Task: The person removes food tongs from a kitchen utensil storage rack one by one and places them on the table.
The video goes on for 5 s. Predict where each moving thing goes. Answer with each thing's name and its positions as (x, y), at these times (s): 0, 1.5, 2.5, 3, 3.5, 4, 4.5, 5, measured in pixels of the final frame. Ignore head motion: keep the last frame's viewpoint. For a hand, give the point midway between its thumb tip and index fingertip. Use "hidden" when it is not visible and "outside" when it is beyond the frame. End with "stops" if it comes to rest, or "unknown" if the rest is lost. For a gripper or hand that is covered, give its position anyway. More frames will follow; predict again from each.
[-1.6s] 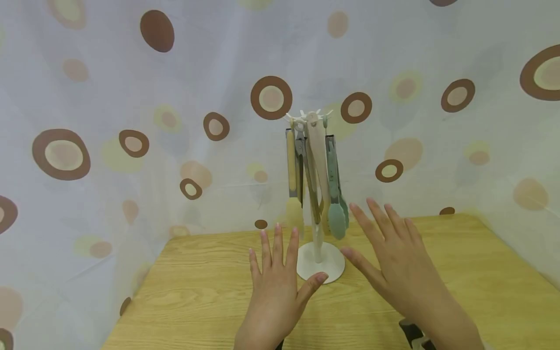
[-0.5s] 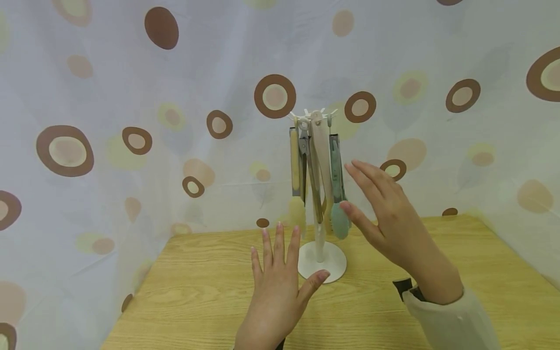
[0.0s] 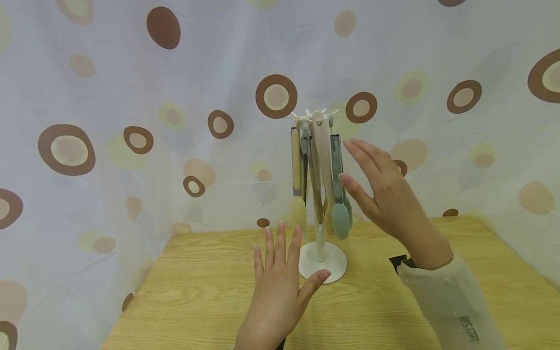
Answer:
left hand: (318, 244) (317, 244) (325, 247) (323, 246) (319, 236) (301, 211) (298, 178) (302, 164)
right hand: (348, 163) (330, 121) stops

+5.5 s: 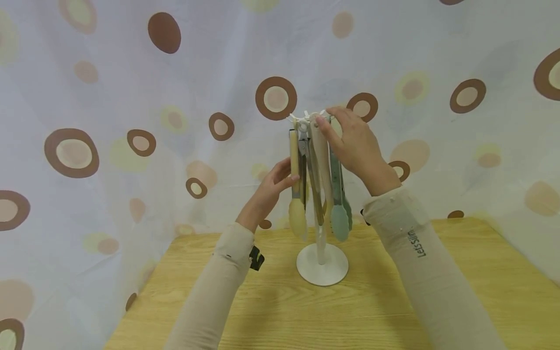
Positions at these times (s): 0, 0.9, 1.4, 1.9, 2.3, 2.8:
yellow silicone-tipped tongs: (295, 181) (293, 181) (291, 180) (288, 177) (285, 177) (281, 177)
left hand: (302, 167) (300, 166) (297, 165) (295, 163) (292, 162) (288, 162)

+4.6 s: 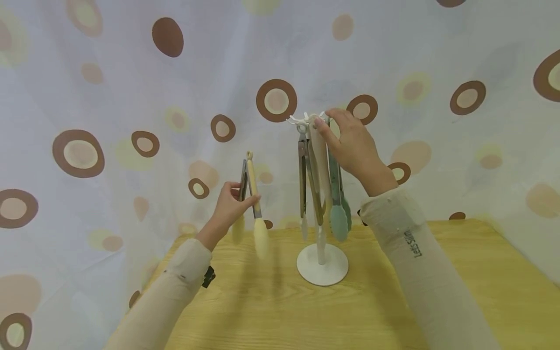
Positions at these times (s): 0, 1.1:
yellow silicone-tipped tongs: (250, 202) (234, 229)
left hand: (258, 190) (242, 218)

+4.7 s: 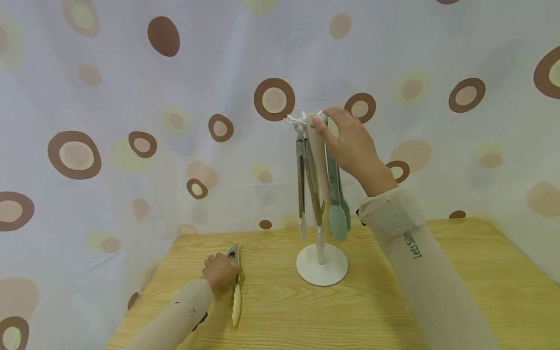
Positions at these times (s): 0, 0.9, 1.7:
left hand: (240, 264) (241, 265) (247, 251)

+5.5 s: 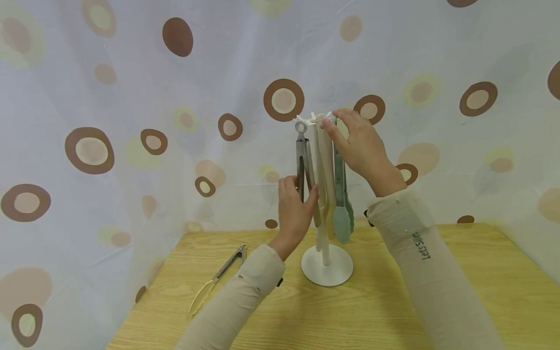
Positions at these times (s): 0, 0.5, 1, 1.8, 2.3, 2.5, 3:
steel tongs with white tips: (308, 187) (299, 192) (292, 198) (281, 216) (277, 231) (277, 237) (274, 252)
left hand: (315, 183) (307, 186) (299, 190) (292, 200) (288, 213) (288, 219) (287, 229)

